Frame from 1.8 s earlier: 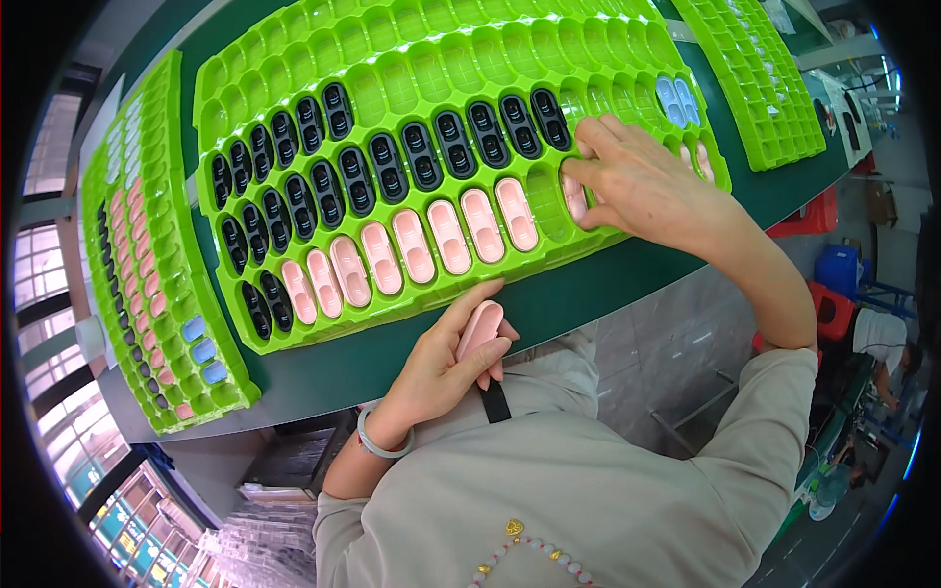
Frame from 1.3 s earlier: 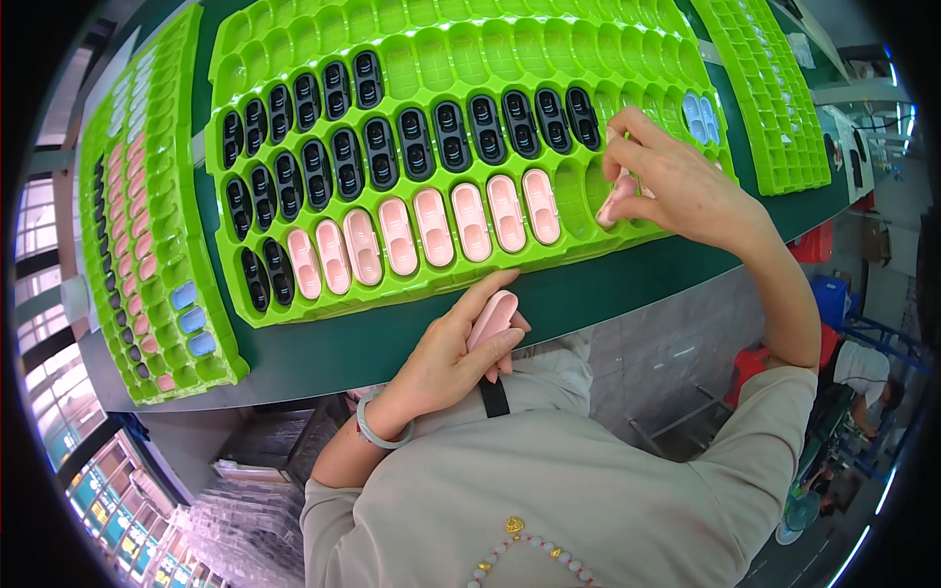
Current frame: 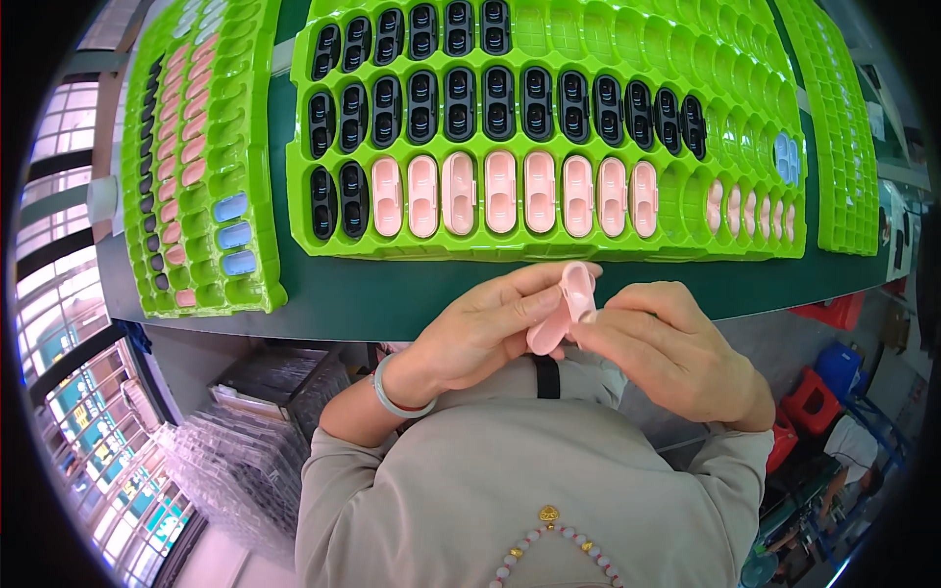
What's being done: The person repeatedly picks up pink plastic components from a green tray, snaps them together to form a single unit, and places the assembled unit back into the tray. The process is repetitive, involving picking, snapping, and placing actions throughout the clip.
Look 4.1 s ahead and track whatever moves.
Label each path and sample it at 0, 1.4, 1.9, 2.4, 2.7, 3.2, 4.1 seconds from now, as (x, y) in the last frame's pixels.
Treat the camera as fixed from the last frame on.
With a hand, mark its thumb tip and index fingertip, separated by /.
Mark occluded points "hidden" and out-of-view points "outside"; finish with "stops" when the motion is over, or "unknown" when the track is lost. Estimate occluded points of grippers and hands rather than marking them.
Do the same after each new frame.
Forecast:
pink oval case shell: (548, 329) (556, 321) (554, 328) (565, 313) (584, 323) (582, 299) (570, 317)
pink two-cavity insert: (579, 293) (562, 327) (559, 334) (571, 321) (583, 334) (580, 313) (574, 323)
left hand: (555, 283)/(588, 272) (561, 270)/(603, 294) (569, 283)/(605, 303) (556, 328)/(581, 291) (558, 346)/(574, 306) (551, 304)/(565, 278) (562, 305)/(590, 323)
right hand: (604, 359)/(590, 329) (578, 350)/(568, 335) (573, 359)/(557, 342) (580, 365)/(570, 367) (592, 329)/(601, 298) (593, 307)/(585, 285) (591, 308)/(565, 280)

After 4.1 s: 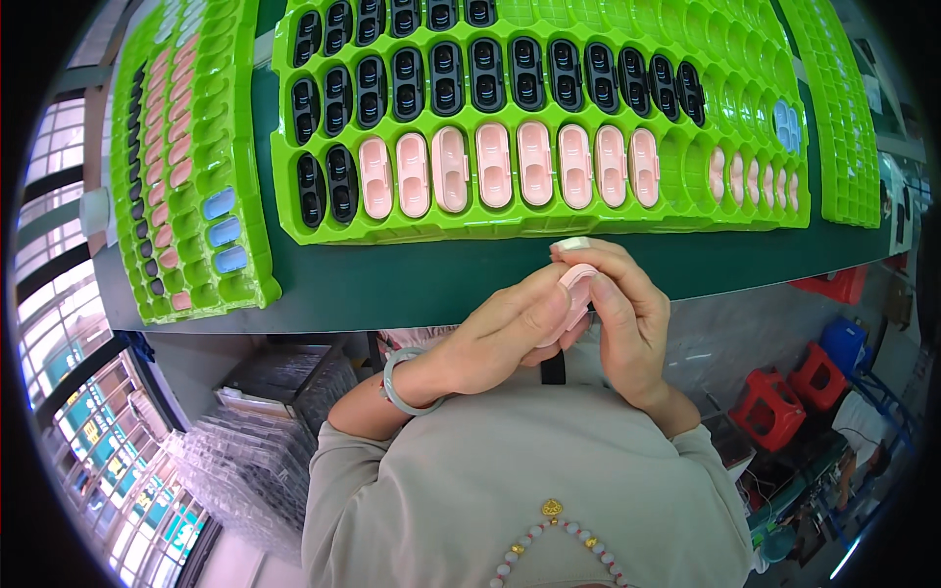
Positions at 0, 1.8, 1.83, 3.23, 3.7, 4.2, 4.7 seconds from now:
pink oval case shell: (573, 294) (540, 305) (541, 308) (546, 282) (546, 282) (541, 281) (533, 313)
pink two-cavity insert: (578, 300) (542, 306) (543, 310) hidden hidden hidden (535, 314)
left hand: (564, 281)/(595, 299) (525, 246)/(588, 296) (526, 247)/(590, 297) (538, 302)/(553, 288) (544, 297)/(546, 294) (544, 289)/(544, 289) (543, 278)/(589, 304)
right hand: (595, 283)/(566, 256) (562, 351)/(566, 321) (565, 350)/(566, 320) (556, 293)/(518, 247) (556, 296)/(516, 251) (551, 291)/(510, 265) (603, 314)/(608, 258)

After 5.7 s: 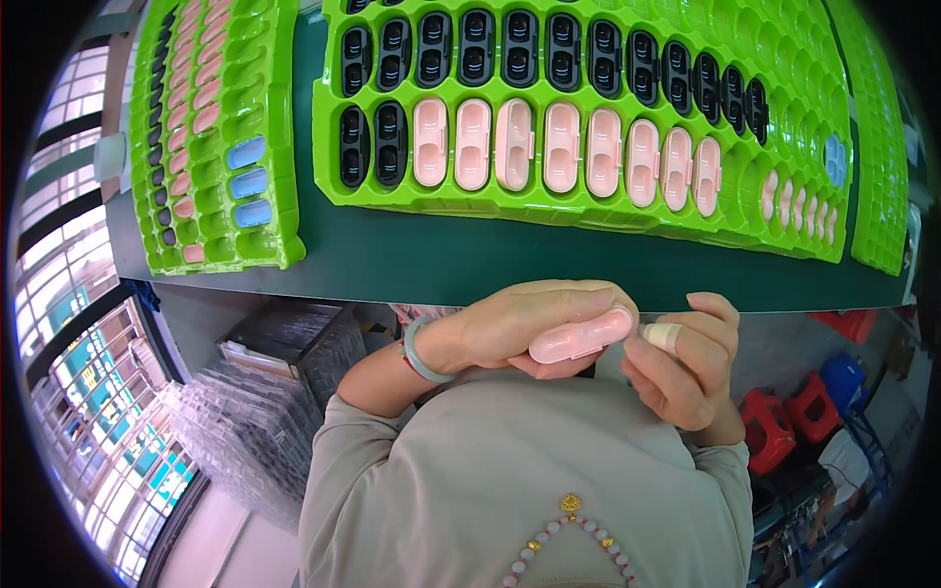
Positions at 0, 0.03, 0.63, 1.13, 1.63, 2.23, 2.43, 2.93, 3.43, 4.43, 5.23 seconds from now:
pink oval case shell: (581, 335) (583, 337) (585, 318) (594, 307) (743, 194) (730, 198) stops
pink two-cavity insert: (581, 337) (583, 338) (587, 321) (598, 311) (744, 195) (730, 198) stops
pink oval case shell: (206, 118) (206, 118) (206, 118) (206, 118) (206, 118) (206, 118) (206, 118) (225, 110) (255, 197) (741, 211) (754, 234)
pink two-cavity insert: (769, 196) (769, 196) (769, 196) (769, 196) (769, 196) (769, 196) (770, 197) (772, 200) (774, 204) (766, 220) (793, 267)
left hand: (607, 289)/(622, 344) (608, 288)/(622, 342) (593, 257)/(626, 312) (571, 249)/(630, 293) (660, 311)/(663, 297) (651, 339)/(666, 315) (578, 307)/(601, 267) (222, 128)/(215, 115) (262, 218)/(252, 217) (744, 238)/(762, 196) (754, 218)/(760, 227)
right hand: (612, 361)/(620, 351) (616, 360)/(625, 350) (585, 352)/(577, 343) (586, 347)/(581, 336) (738, 227)/(738, 212) (773, 218)/(785, 184) (773, 216)/(778, 178) (780, 223)/(781, 190) (773, 215)/(778, 196) (767, 240)/(766, 206) (782, 270)/(783, 254)

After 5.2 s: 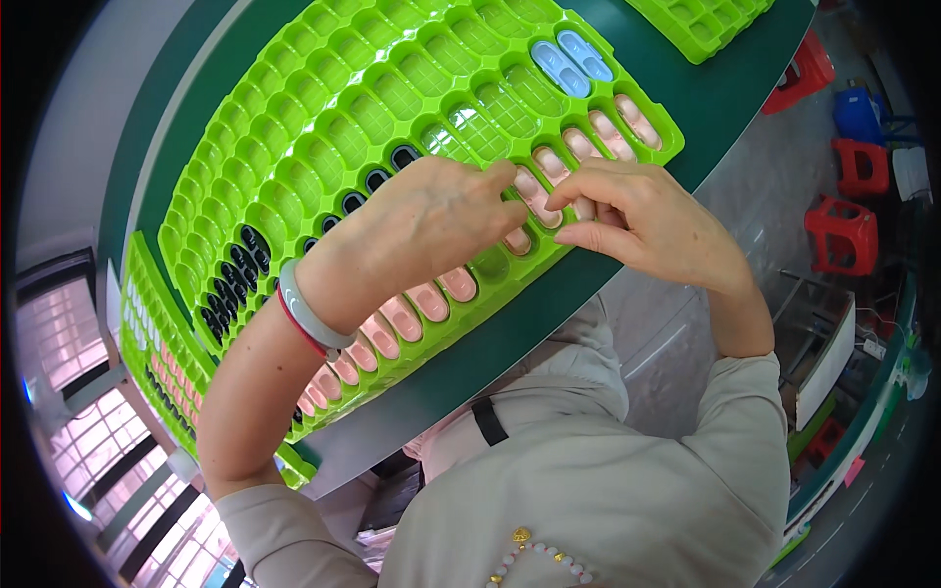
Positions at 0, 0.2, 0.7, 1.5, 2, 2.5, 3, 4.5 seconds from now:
pink oval case shell: (516, 238) (516, 241) (440, 305) (324, 387) (404, 385) (429, 399) (438, 394) (443, 376)
pink two-cavity insert: (577, 220) (598, 219) (475, 323) (320, 405) (384, 413) (410, 413) (424, 408) (441, 393)
left hand: (496, 233)/(516, 225) (503, 229)/(519, 212) (495, 343)/(479, 316) (328, 413)/(287, 357) (348, 390)/(414, 355) (397, 381)/(452, 377) (405, 389)/(457, 366) (428, 394)/(425, 372)
right hand: (569, 236)/(568, 212) (582, 252)/(578, 223) (502, 334)/(495, 303) (378, 400)/(336, 396) (438, 404)/(407, 404) (462, 412)/(425, 418) (464, 406)/(436, 407) (450, 382)/(433, 361)

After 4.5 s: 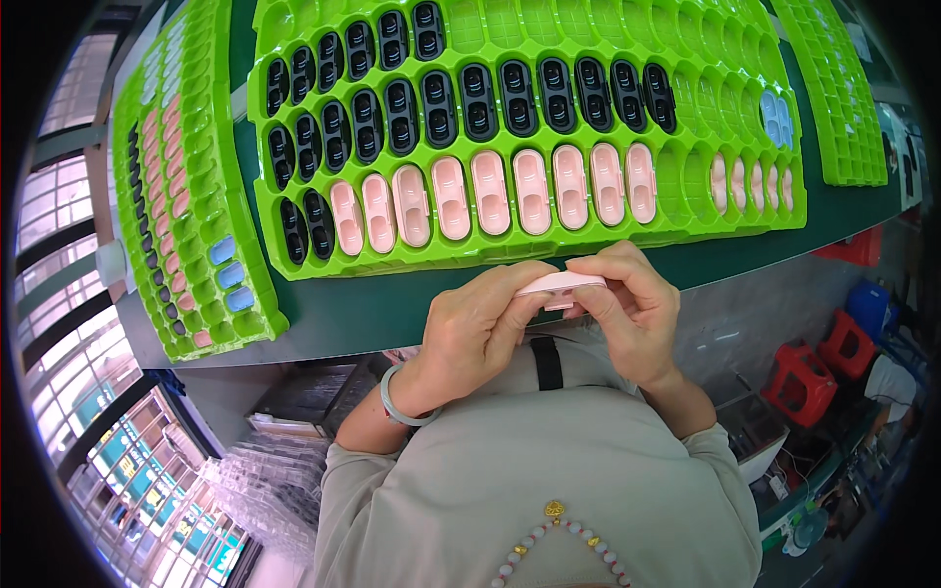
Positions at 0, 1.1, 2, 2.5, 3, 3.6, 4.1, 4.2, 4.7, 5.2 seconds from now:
pink oval case shell: (560, 282) (671, 230) (677, 172) stops
pink two-cavity insert: (560, 298) (675, 237) (677, 172) stops
pink oval case shell: (178, 206) (178, 206) (177, 206) (440, 317) (650, 258) (649, 263) (583, 252) (585, 260) (594, 294) (555, 259)
pink two-cavity insert: (719, 184) (719, 184) (719, 184) (711, 183) (729, 173) (746, 157) (645, 289) (638, 302) (590, 345) (591, 255)
left hand: (539, 293)/(547, 268) (636, 327)/(644, 264) (175, 221)/(172, 217) (457, 332)/(467, 278) (670, 269)/(676, 252) (669, 263)/(671, 257) (607, 235)/(631, 259) (601, 239)/(629, 277) (589, 234)/(634, 278) (520, 269)/(595, 219)
right hand: (576, 291)/(570, 260) (697, 214)/(690, 198) (765, 156)/(774, 147) (717, 209)/(721, 184) (733, 209)/(737, 178) (734, 177)/(750, 172) (633, 323)/(639, 263) (639, 325)/(641, 287) (625, 330)/(614, 337) (591, 294)/(593, 259)

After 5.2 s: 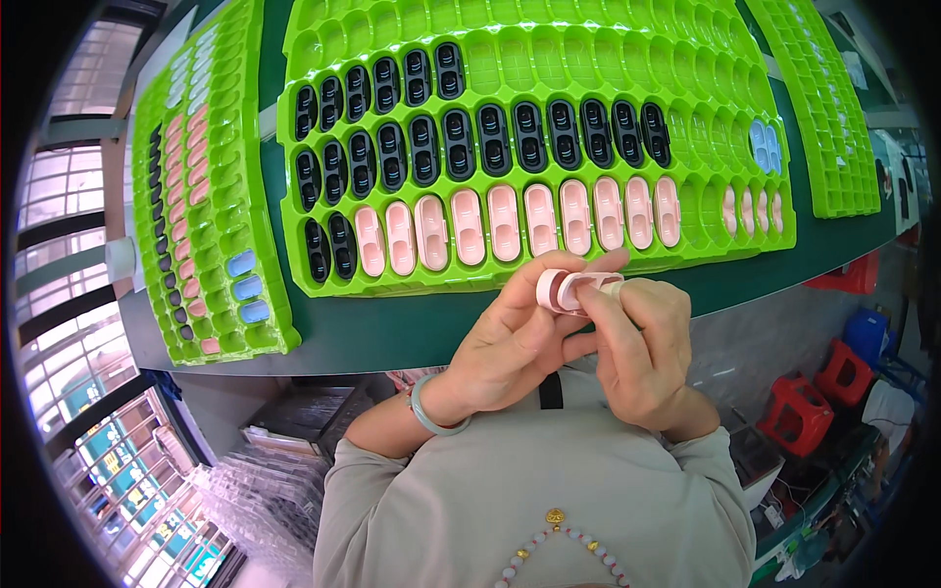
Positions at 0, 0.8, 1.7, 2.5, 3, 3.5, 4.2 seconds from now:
pink oval case shell: (554, 291) (564, 319) (575, 343) (639, 296) (694, 219) (698, 211) (698, 211)
pink two-cavity insert: (587, 288) (558, 336) (577, 354) (635, 310) (694, 218) (698, 211) (698, 211)
pink oval case shell: (198, 193) (198, 193) (198, 193) (198, 193) (198, 193) (208, 179) (637, 321)
left hand: (524, 298)/(591, 256) (532, 327)/(589, 288) (563, 355)/(571, 316) (597, 311)/(612, 286) (444, 305)/(448, 264) (210, 193)/(204, 186) (634, 351)/(646, 283)
right hand: (585, 323)/(587, 291) (589, 358)/(570, 340) (586, 349)/(592, 317) (642, 295)/(643, 274) (701, 197)/(705, 178) (758, 191)/(767, 183) (731, 229)/(728, 192)

